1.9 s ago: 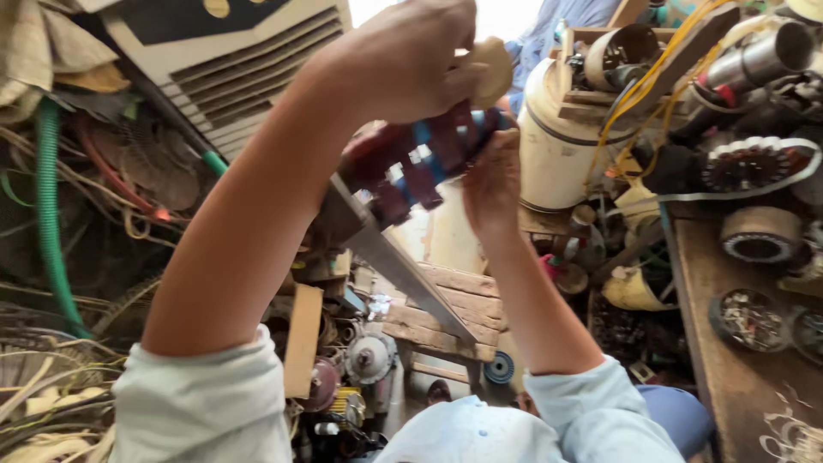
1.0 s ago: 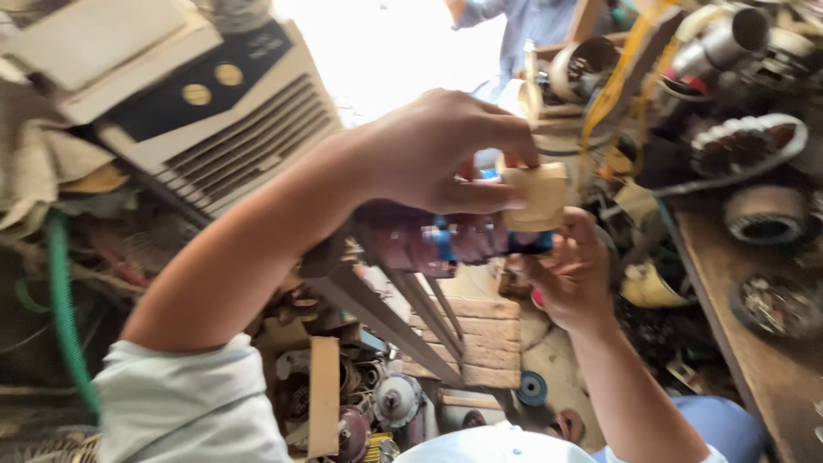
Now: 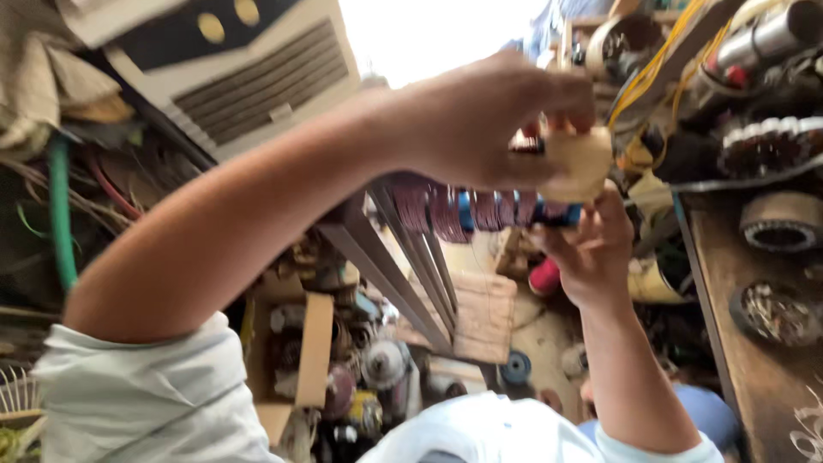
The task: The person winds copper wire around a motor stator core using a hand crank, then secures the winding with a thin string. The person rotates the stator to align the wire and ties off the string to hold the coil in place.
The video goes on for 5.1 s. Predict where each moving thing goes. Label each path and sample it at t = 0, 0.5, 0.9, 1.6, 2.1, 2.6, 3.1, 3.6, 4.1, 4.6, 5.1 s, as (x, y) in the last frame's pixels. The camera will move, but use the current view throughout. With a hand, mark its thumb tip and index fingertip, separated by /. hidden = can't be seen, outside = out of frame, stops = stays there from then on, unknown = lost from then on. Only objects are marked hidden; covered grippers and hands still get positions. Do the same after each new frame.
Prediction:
tan curved cardboard spacer: (577, 163) (598, 172) (636, 208) (636, 208) (636, 208) (636, 208) (636, 208) (636, 208) (702, 237) (709, 237) (720, 237)
thin flat wooden strip: hidden (575, 242) (578, 243) (596, 243) (579, 249) (585, 250) (590, 256) (622, 257) (629, 279) (641, 287) (649, 292)
left hand: (570, 171)/(598, 134) (587, 204)/(613, 116) (531, 428)/(587, 392) (571, 263)/(585, 230) (576, 264)/(581, 247) (569, 258)/(573, 238) (593, 267)/(580, 228) (603, 269)/(590, 248) (608, 288)/(601, 239) (625, 294)/(620, 249) (634, 300)/(623, 241)
right hand: (540, 232)/(565, 191) (550, 243)/(582, 196) (558, 241)/(586, 192) (582, 262)/(606, 174) (595, 255)/(606, 189) (602, 253)/(608, 198) (610, 262)/(618, 195) (678, 233)/(710, 174) (640, 227)/(651, 194) (649, 245)/(682, 205) (822, 274)/(781, 178)

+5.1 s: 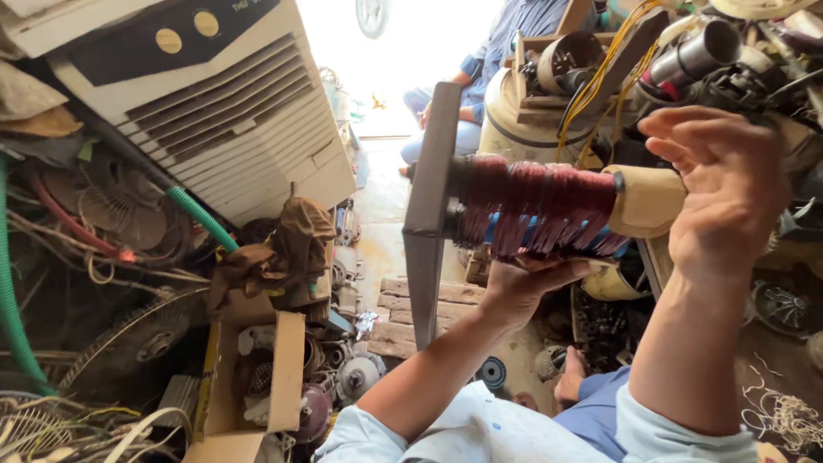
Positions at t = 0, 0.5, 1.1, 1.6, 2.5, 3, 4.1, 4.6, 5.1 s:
thin flat wooden strip: (595, 262) (590, 259) (596, 261) (591, 261) (594, 259) (602, 263) (599, 255) (584, 257) (575, 260)
thin copper wire strand: hidden hidden hidden hidden hidden hidden (640, 187) (634, 196) (628, 199)
left hand: (583, 270)/(571, 219) (575, 266)/(564, 243) (579, 271)/(576, 248) (582, 271)/(575, 256) (584, 269)/(575, 259) (588, 271)/(580, 252) (584, 264)/(574, 227) (569, 264)/(558, 227) (562, 266)/(553, 244)
right hand: (719, 213)/(686, 142) (533, 207)/(516, 191) (581, 245)/(585, 212) (595, 259)/(590, 250) (541, 365)/(539, 360) (724, 316)/(746, 310) (650, 141)/(649, 148) (632, 364)/(617, 351) (548, 276)/(540, 277)

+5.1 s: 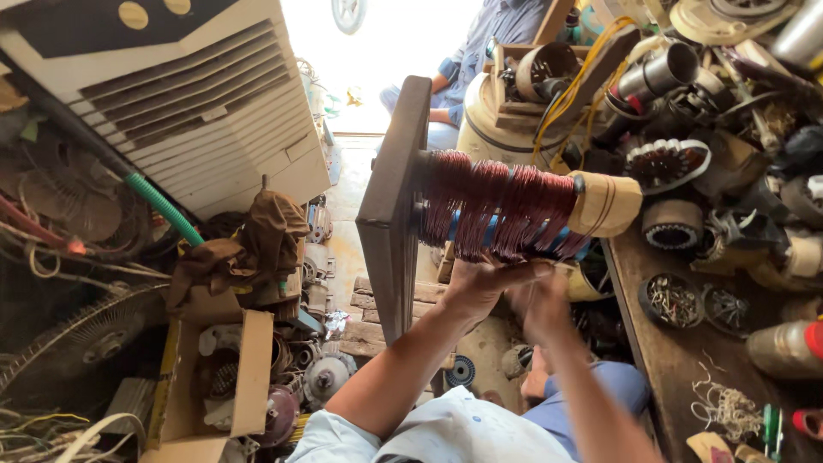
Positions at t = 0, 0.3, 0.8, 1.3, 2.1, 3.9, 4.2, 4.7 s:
thin flat wooden strip: (558, 265) (559, 263) (558, 267) (532, 266) (538, 280) (491, 260) stops
thin copper wire strand: (604, 206) (604, 202) (594, 201) (553, 199) hidden (529, 179) (538, 208) (532, 207)
left hand: (544, 271)/(535, 248) (547, 270)/(540, 251) (536, 273)/(529, 259) (577, 380)/(590, 332) (620, 235)/(590, 200) (502, 186)/(518, 133) (512, 204)/(533, 159) (499, 202)/(527, 154)
right hand: (526, 280)/(518, 281) (732, 238)/(687, 247) (672, 381)/(648, 389) (528, 256)/(524, 238) (523, 261)/(527, 246) (518, 355)/(501, 363) (505, 221)/(507, 215) (477, 259)/(482, 252)

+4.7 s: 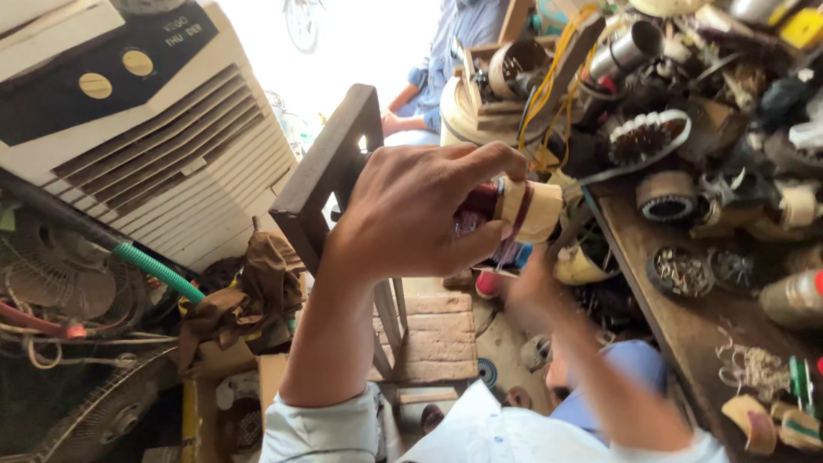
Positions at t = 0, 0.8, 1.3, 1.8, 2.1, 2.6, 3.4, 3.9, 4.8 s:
thin copper wire strand: (522, 210) (534, 243) (545, 243) (561, 225) (544, 206) (521, 225) (551, 219) (542, 206) (550, 228)
left hand: (496, 223)/(515, 173) (512, 255)/(515, 206) (573, 273)/(569, 204) (516, 246)/(512, 194) (507, 226)/(510, 185) (493, 239)/(502, 195) (514, 236)/(520, 194) (513, 229)/(518, 188) (526, 256)/(534, 205)
right hand: (479, 268)/(482, 261) (555, 239)/(560, 223) (602, 230)/(610, 201) (601, 229)/(609, 190) (540, 389)/(527, 381) (556, 379)/(546, 338) (493, 241)/(497, 241) (470, 311)/(474, 314) (512, 253)/(515, 233)

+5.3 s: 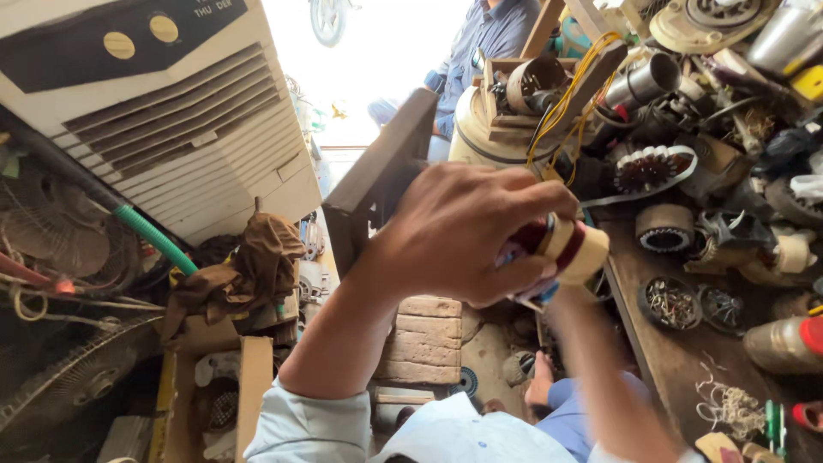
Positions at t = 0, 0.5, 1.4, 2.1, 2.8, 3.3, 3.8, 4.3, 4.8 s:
thin copper wire strand: (570, 246) (561, 238) (556, 254) (553, 229) (573, 239) (575, 242) (567, 224) (562, 253) (547, 248)
left hand: (550, 259)/(556, 219) (545, 253)/(552, 210) (532, 255)/(546, 209) (539, 243)/(552, 190) (546, 251)/(558, 199) (539, 258)/(557, 205) (527, 240)/(543, 188) (537, 271)/(545, 220) (525, 266)/(540, 210)
right hand: (518, 258)/(522, 240) (519, 257)/(533, 234) (606, 247)/(619, 211) (486, 305)/(509, 263) (639, 311)/(651, 297) (641, 306)/(641, 311) (468, 385)/(480, 396) (558, 228)/(560, 233) (572, 219)/(575, 226)

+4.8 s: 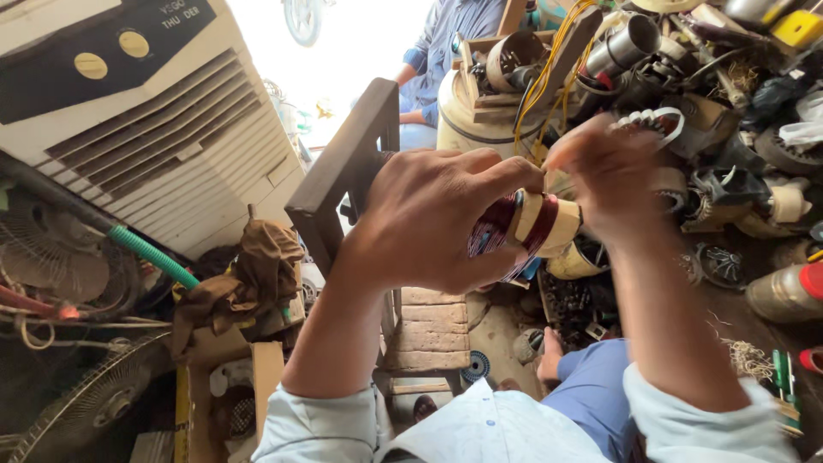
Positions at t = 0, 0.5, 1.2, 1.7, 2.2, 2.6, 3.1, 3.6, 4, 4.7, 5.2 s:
thin copper wire strand: (541, 224) (551, 227) (524, 191) (515, 195) (536, 205) (532, 213) (550, 207) (559, 205) (575, 203) (555, 191) (562, 198)
left hand: (519, 242)/(527, 184) (523, 238)/(533, 185) (503, 200)/(510, 161) (498, 195)/(507, 147) (518, 208)/(523, 161) (514, 215)/(521, 170) (513, 216)/(520, 158) (512, 215)/(516, 159) (534, 213)/(538, 160) (527, 216)/(526, 156) (530, 222)/(539, 162)
right hand: (563, 192)/(567, 198) (563, 207)/(573, 203) (477, 248)/(479, 259) (471, 256)/(484, 238) (474, 271)/(487, 240) (523, 221)/(534, 203) (524, 223)/(522, 212) (532, 212)/(525, 211) (628, 185)/(625, 195) (501, 295)/(506, 285) (499, 292)/(505, 295)

